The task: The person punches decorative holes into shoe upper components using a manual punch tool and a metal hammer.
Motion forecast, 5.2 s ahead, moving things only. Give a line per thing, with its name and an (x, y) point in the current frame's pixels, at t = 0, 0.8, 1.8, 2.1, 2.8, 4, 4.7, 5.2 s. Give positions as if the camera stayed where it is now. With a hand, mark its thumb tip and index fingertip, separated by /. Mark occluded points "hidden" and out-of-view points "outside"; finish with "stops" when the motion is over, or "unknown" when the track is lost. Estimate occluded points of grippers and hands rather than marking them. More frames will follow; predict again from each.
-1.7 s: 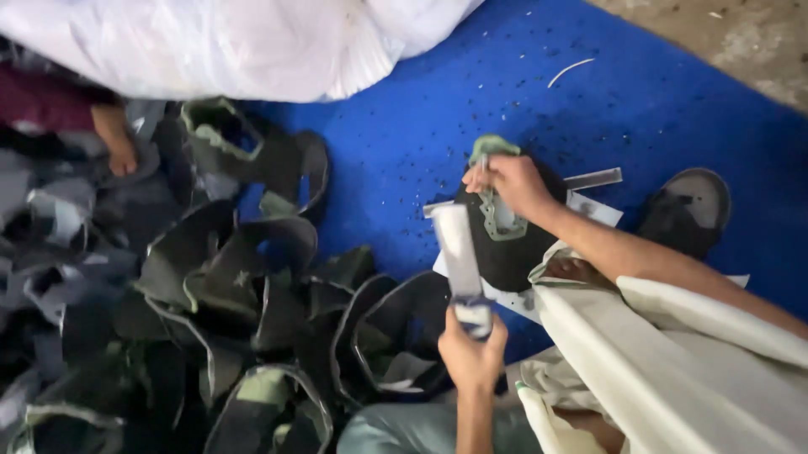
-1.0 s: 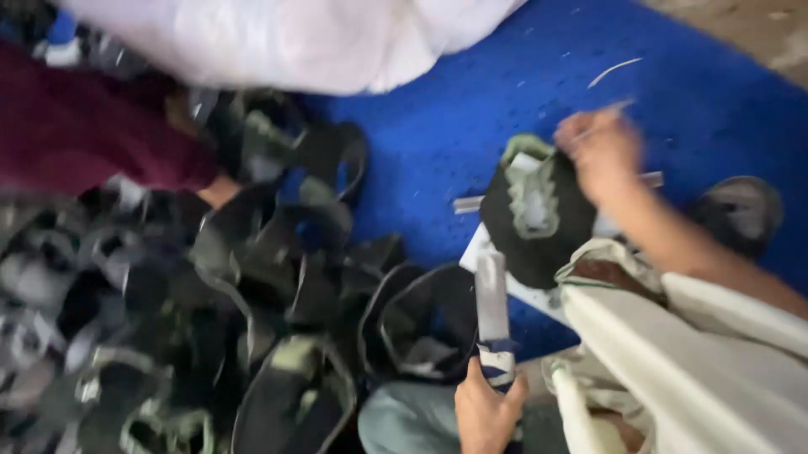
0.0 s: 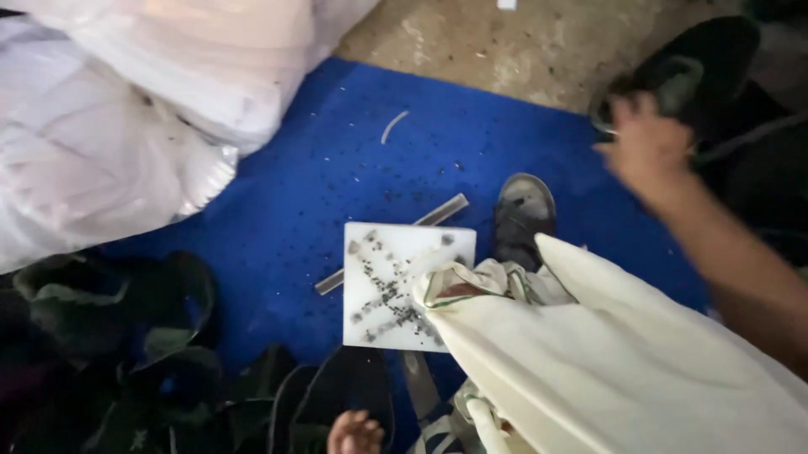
flat metal hammer bar with wrapped handle: (425, 404) (425, 404) (425, 404) (420, 421) (375, 359) outside outside outside
small metal hole punch: (398, 229) (399, 250) (408, 233) (377, 259) (389, 284) (369, 232) (367, 237) (364, 212)
black and green shoe upper: (688, 76) (368, 302) (363, 293) stops
left hand: (352, 443)/(348, 428) (329, 305)/(316, 290) (440, 400)/(405, 370) (465, 443)/(405, 412) (424, 372)/(395, 370) (379, 437)/(347, 453) (378, 390)/(340, 398) outside
right hand: (599, 153)/(620, 104) (386, 286)/(372, 248) (406, 249)/(404, 252) (381, 273)/(379, 275) (392, 287)/(371, 285) (368, 242)/(364, 246) (367, 239)/(362, 241) (360, 221)/(361, 223)

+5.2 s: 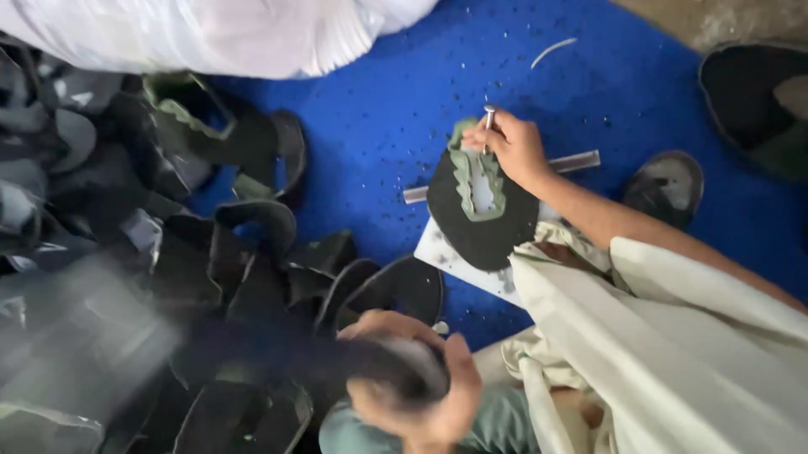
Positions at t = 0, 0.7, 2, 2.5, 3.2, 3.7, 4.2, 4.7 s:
flat metal hammer bar with wrapped handle: (240, 353) (403, 303) (274, 390) (342, 285) (334, 440) (473, 353) stops
small metal hole punch: (487, 126) (454, 184) (460, 159) (459, 150) (451, 138) (558, 118) (576, 155) (588, 200)
black and green shoe upper: (481, 198) (481, 198) (481, 198) (481, 198) (481, 198) (481, 198) (211, 285) hidden
white square punching board: (492, 272) (492, 272) (492, 272) (492, 272) (492, 272) (492, 272) (492, 272) (527, 226)
left hand: (461, 334)/(410, 330) (459, 343)/(433, 344) (430, 349)/(393, 344) (448, 325)/(407, 324) (416, 369)/(353, 362) (447, 353)/(417, 343) (394, 246)/(376, 228) (459, 239)/(438, 209)
right hand: (479, 135)/(479, 137) (448, 190)/(442, 191) (450, 157)/(444, 162) (451, 142)/(450, 152) (447, 146)/(445, 149) (548, 119)/(537, 115) (554, 162)/(542, 158) (574, 210)/(581, 194)

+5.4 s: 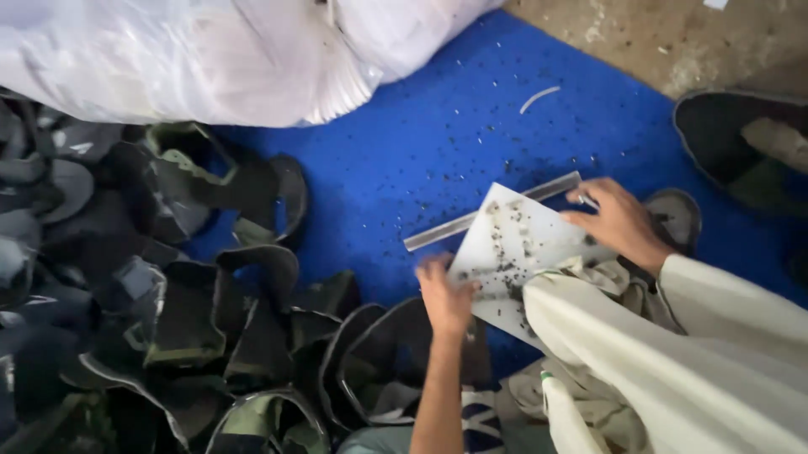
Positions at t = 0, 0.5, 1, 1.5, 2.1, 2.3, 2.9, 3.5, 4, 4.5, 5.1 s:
flat metal hammer bar with wrapped handle: (477, 385) (477, 385) (477, 385) (477, 385) (471, 340) (469, 326) (531, 416) stops
small metal hole punch: (588, 202) (601, 213) (608, 223) (567, 261) (595, 308) (584, 293) (583, 266) (628, 246) (678, 273) (722, 297) (638, 292)
long narrow metal strip: (492, 212) (518, 221) (522, 232) (525, 225) stops
left hand: (476, 285)/(446, 251) (471, 287)/(443, 255) (471, 282)/(454, 259) (476, 271)/(446, 239) (530, 358)/(493, 310) (494, 362)/(477, 325) (546, 307)/(535, 269) (567, 248)/(591, 226) (563, 314)/(540, 284) (563, 339)/(529, 298) (581, 313)/(566, 279)
right hand: (567, 218)/(575, 196) (578, 236)/(594, 227) (589, 233)/(605, 228) (567, 316)/(572, 329) (590, 325)/(579, 325) (590, 287)/(575, 282) (572, 279)/(573, 257) (608, 261)/(608, 226) (707, 281)/(693, 258) (691, 262)/(675, 243) (617, 284)/(613, 275)

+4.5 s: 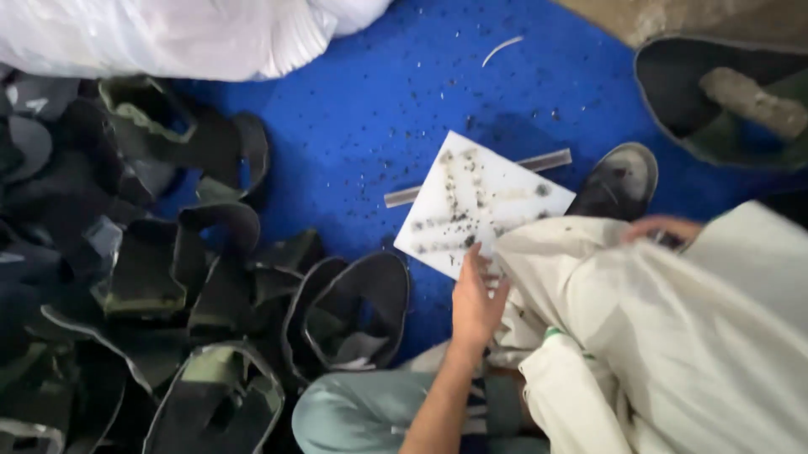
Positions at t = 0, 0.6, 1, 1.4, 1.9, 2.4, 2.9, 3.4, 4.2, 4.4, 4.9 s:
flat metal hammer bar with wrapped handle: (477, 397) (477, 397) (477, 397) (477, 397) (477, 397) (477, 397) (477, 397) (477, 397) (477, 397) (477, 397) (449, 327)
small metal hole punch: (664, 238) (586, 236) (615, 189) (576, 167) (759, 36) (650, 115) (537, 198) (521, 96) (529, 202) (546, 148) (479, 157)
black and green shoe upper: (728, 101) (728, 101) (728, 101) (728, 101) (721, 88) (617, 146) (476, 226) (461, 81) (473, 163) stops
white square punching board: (477, 208) (477, 208) (477, 208) (484, 195) (478, 243) stops
long narrow metal strip: (477, 178) (477, 178) (477, 178) (480, 159) (486, 153) stops
left hand: (507, 282)/(477, 243) (522, 256)/(510, 223) (473, 236)/(451, 208) (422, 209)/(411, 179) (489, 247)/(469, 208) (463, 237)/(439, 208) (446, 223)/(431, 213) (412, 126)/(421, 101) (479, 272)/(485, 232) (475, 308)/(461, 268) (468, 367)/(428, 323)
right hand: (639, 206)/(625, 187) (567, 229)/(565, 220) (591, 196)/(588, 188) (549, 187)/(562, 169) (727, 58)/(762, 13) unknown

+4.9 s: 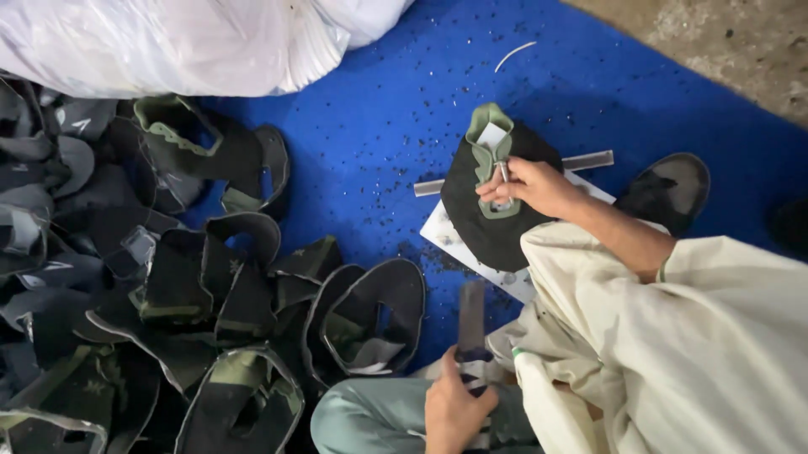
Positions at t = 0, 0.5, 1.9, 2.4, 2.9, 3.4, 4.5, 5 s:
flat metal hammer bar with wrapped handle: (472, 347) (332, 451) (485, 223) (416, 361) (381, 407) (426, 281) (439, 291) (390, 428)
small metal hole punch: (504, 175) (503, 192) hidden (496, 150) (498, 121) (487, 145) (470, 194) (471, 160)
left hand: (493, 385)/(453, 340) (468, 358)/(392, 327) (504, 286)/(478, 272) (481, 288)/(451, 278) (475, 290)/(430, 286) (472, 322)/(448, 318) (475, 302)/(449, 292) (452, 329)/(415, 327)
right hand: (499, 183)/(497, 182) (504, 197)/(486, 193) (500, 172)/(489, 165) (493, 154)/(486, 152) (494, 125)/(485, 130) (484, 149)/(480, 157) (472, 195)/(462, 192) (468, 170)/(464, 172)

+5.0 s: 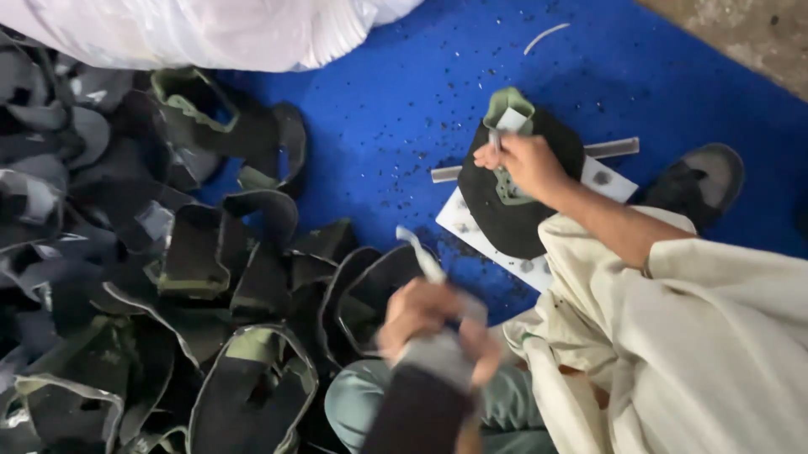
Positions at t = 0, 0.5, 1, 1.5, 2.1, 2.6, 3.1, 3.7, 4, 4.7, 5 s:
flat metal hammer bar with wrapped handle: (423, 404) (380, 394) (391, 233) (465, 290) (482, 317) stops
small metal hole punch: (495, 144) (502, 123) (496, 111) (550, 95) (601, 100) outside outside (587, 170) (581, 157) (569, 132) (565, 124)
black and green shoe upper: (518, 177) (518, 177) (518, 177) (518, 177) (495, 98) hidden hidden hidden hidden hidden hidden
black and green shoe upper: hidden hidden hidden hidden outside outside outside (538, 206) (507, 64) (516, 168) (517, 166)
black and green shoe upper: hidden hidden hidden hidden hidden hidden outside (752, 166) stops
left hand: (478, 312)/(439, 308) (485, 303)/(445, 298) (482, 279)/(444, 275) (489, 340)/(455, 326) (419, 152)/(397, 124) (428, 267)/(434, 256) (570, 274)/(566, 241) (496, 209)/(487, 200) (468, 69)/(465, 46) (510, 253)/(528, 218) (500, 291)/(498, 261)
right hand: (491, 154)/(487, 156) (494, 124)/(490, 131) (490, 98)/(487, 112) (545, 105)/(538, 103) (590, 105)/(576, 101) outside outside (548, 186)/(542, 161) (524, 72)/(538, 39) (571, 200)/(543, 164) (556, 150)/(542, 139)

